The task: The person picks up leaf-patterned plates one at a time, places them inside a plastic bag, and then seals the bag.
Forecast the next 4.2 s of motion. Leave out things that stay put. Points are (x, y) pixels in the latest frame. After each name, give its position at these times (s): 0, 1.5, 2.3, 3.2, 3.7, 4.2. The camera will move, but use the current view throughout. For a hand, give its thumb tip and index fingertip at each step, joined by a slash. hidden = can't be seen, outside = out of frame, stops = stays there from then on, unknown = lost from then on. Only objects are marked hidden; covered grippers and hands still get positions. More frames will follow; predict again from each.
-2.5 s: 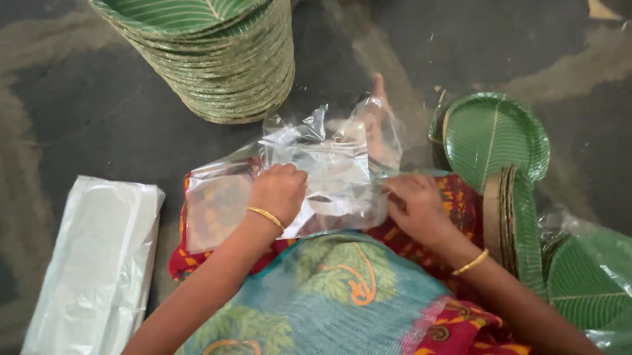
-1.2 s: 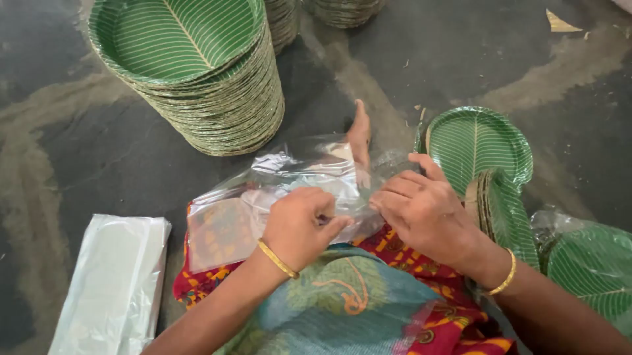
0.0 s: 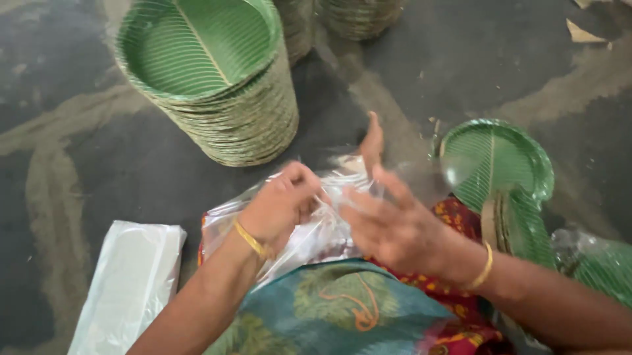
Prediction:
tall stack of green leaf-patterned plates: (212, 77) (212, 77) (212, 77) (212, 77) (212, 77) (193, 98)
bundle of green leaf-patterned plates: (515, 232) (528, 261) (374, 207) outside outside hidden
clear plastic bag: (331, 207) (416, 181) (389, 197) outside outside (578, 268)
left hand: (325, 186)/(321, 189) (385, 240)/(384, 199) (288, 252)/(298, 227) unknown
right hand: (359, 233)/(357, 226) (417, 217)/(440, 165) (455, 283)/(453, 279) (589, 243)/outside (569, 269)/(582, 277) (451, 245)/(456, 227)

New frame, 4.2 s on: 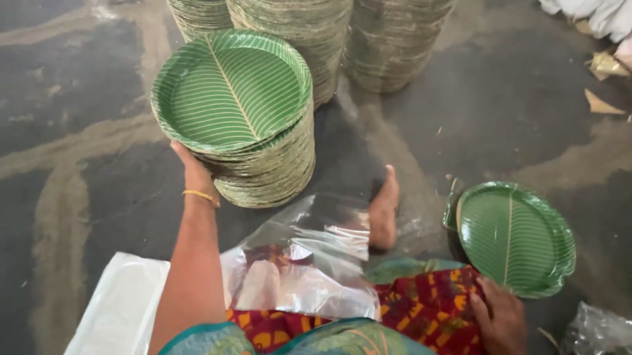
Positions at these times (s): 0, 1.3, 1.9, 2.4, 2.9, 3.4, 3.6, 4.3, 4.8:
tall stack of green leaf-patterned plates: (239, 116) (335, 126) (384, 100) (364, 91) (399, 115) stops
bundle of green leaf-patterned plates: hidden hidden hidden hidden (372, 57) (377, 162) (369, 251) (383, 252) (140, 162)
clear plastic bag: (301, 261) (301, 261) (301, 261) (301, 261) (292, 236) (264, 255) stops
few green leaf-patterned plates: hidden hidden hidden hidden hidden hidden hidden (317, 242) (395, 230)
left hand: (173, 145)/(191, 139) (321, 176)/(282, 153) (363, 155)/(331, 138) (387, 193)/(384, 157) (309, 271)/(321, 262) (324, 251)/(318, 217) (331, 261)/(328, 219) (355, 285)/(345, 236) (103, 269)/(88, 265)
right hand: (475, 297)/(482, 280) (485, 291)/(489, 274) (487, 299)/(487, 281) (455, 264)/(460, 246) (383, 117)/(380, 109) (364, 227)/(364, 220) (359, 278)/(358, 263) (370, 292)/(358, 270) (408, 319)/(397, 308)

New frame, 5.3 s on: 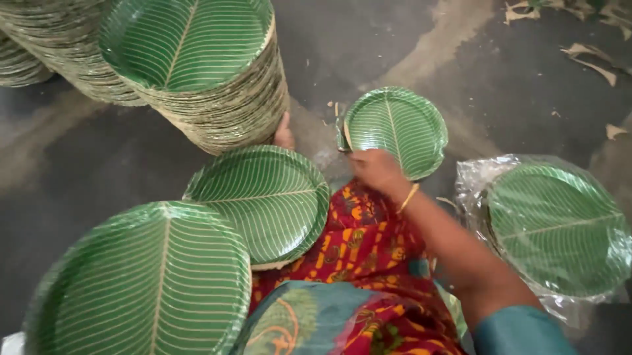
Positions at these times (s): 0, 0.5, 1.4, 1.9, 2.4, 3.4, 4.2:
small stack of green leaf-patterned plates: (395, 133) (361, 135) hidden hidden hidden hidden hidden
bundle of green leaf-patterned plates: (143, 291) (175, 265) outside (70, 303) (33, 301) (229, 231) (344, 228)
clear plastic bag: (120, 279) (120, 279) (120, 279) (120, 279) (120, 279) (120, 279) (189, 244)
few green leaf-patterned plates: (259, 205) (259, 205) (247, 176) (172, 35) hidden hidden hidden
left hand: (115, 324)/(85, 291) (125, 329)/(77, 297) outside (196, 283)/(152, 264) (192, 288)/(158, 266) (266, 223)/(250, 197) (266, 241)/(259, 247)
right hand: (355, 171)/(356, 171) (347, 198)/(339, 191) (303, 194)/(303, 193) (237, 217)/(242, 207) (209, 88)/(213, 82) (299, 251)/(275, 220) (359, 192)/(359, 167)

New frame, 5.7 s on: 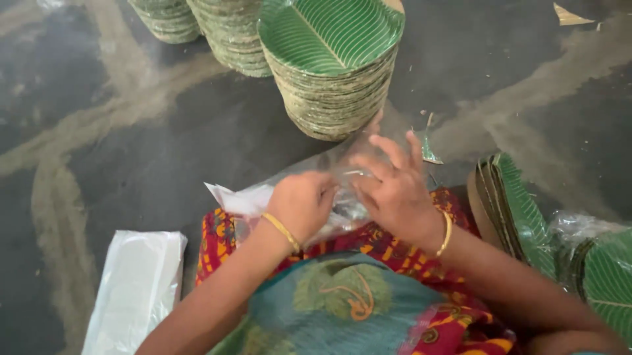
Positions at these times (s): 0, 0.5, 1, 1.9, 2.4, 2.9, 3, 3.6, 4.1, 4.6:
bundle of green leaf-patterned plates: (512, 217) (512, 217) (512, 217) (512, 217) (512, 217) (512, 217) (512, 217) (512, 217) (557, 215) (595, 254)
clear plastic bag: (321, 192) (318, 222) (312, 202) (326, 216) (320, 216) (327, 233) (331, 225) (339, 200) (353, 191) (350, 186)
left hand: (334, 189)/(332, 185) (331, 197)/(327, 192) (290, 135)/(288, 134) (321, 199)/(317, 198) (282, 157)/(280, 160) (326, 187)/(317, 174) (302, 190)/(301, 183) (295, 159)/(296, 151) (325, 193)/(313, 174) (367, 230)/(361, 214)
right hand: (355, 194)/(357, 175) (344, 208)/(342, 192) (355, 240)/(360, 234) (375, 172)/(372, 171) (347, 232)/(345, 229) (327, 181)/(329, 170) (345, 159)/(354, 163) (381, 167)/(386, 169) (472, 185)/(489, 156) (413, 212)/(443, 152)

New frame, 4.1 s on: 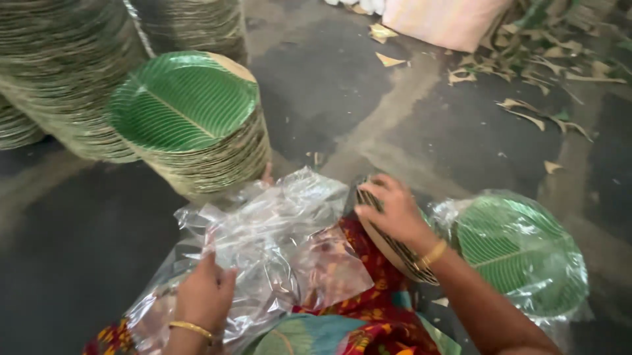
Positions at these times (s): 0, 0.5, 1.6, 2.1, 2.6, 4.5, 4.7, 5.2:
bundle of green leaf-patterned plates: (397, 235) (405, 268) (249, 300) (252, 271) (560, 269) (543, 267) (543, 260) (511, 321)
clear plastic bag: (267, 251) (261, 254) (241, 302) (235, 285) (520, 239) (536, 270) (536, 264) outside
clear plastic bag: hidden hidden outside outside (223, 262) (208, 255) (215, 250) (228, 323)
left hand: (231, 270)/(215, 254) (285, 290)/(275, 276) outside outside (207, 305)/(204, 284) (231, 326)/(249, 308) (237, 307)/(246, 286) (232, 344)/(236, 319)
right hand: (358, 214)/(361, 185) (316, 258)/(319, 198) (377, 277)/(382, 268) (341, 275)/(329, 256) (494, 277)/(496, 275) (510, 244)/(537, 234) (510, 237)/(535, 233) (270, 186)/(270, 181)

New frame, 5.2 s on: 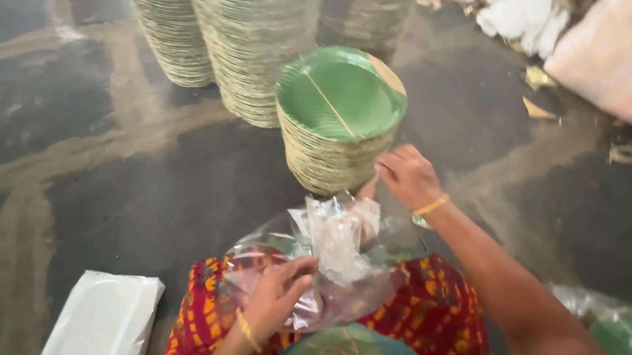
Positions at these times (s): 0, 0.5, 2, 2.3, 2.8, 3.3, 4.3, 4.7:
clear plastic bag: (316, 261) (258, 274) (228, 317) stops
bundle of green leaf-patterned plates: (341, 94) (310, 97) (334, 267) (335, 269) (331, 268) (80, 236) (211, 285) (247, 285)
few green leaf-patterned plates: hidden hidden hidden hidden hidden (348, 194) (312, 94) (285, 251)
left hand: (308, 280)/(313, 264) (238, 286)/(247, 274) (313, 296)/(311, 247) (315, 300)/(312, 252) (313, 298)/(309, 251) (12, 321)/outside (185, 336)/(160, 295) (244, 316)/(220, 272)
right hand: (381, 171)/(382, 166) (316, 145)/(319, 141) (339, 317)/(325, 283) (339, 312)/(320, 289) (337, 312)/(320, 284) (369, 270)/(359, 258) (315, 134)/(319, 133) (268, 315)/(265, 300)

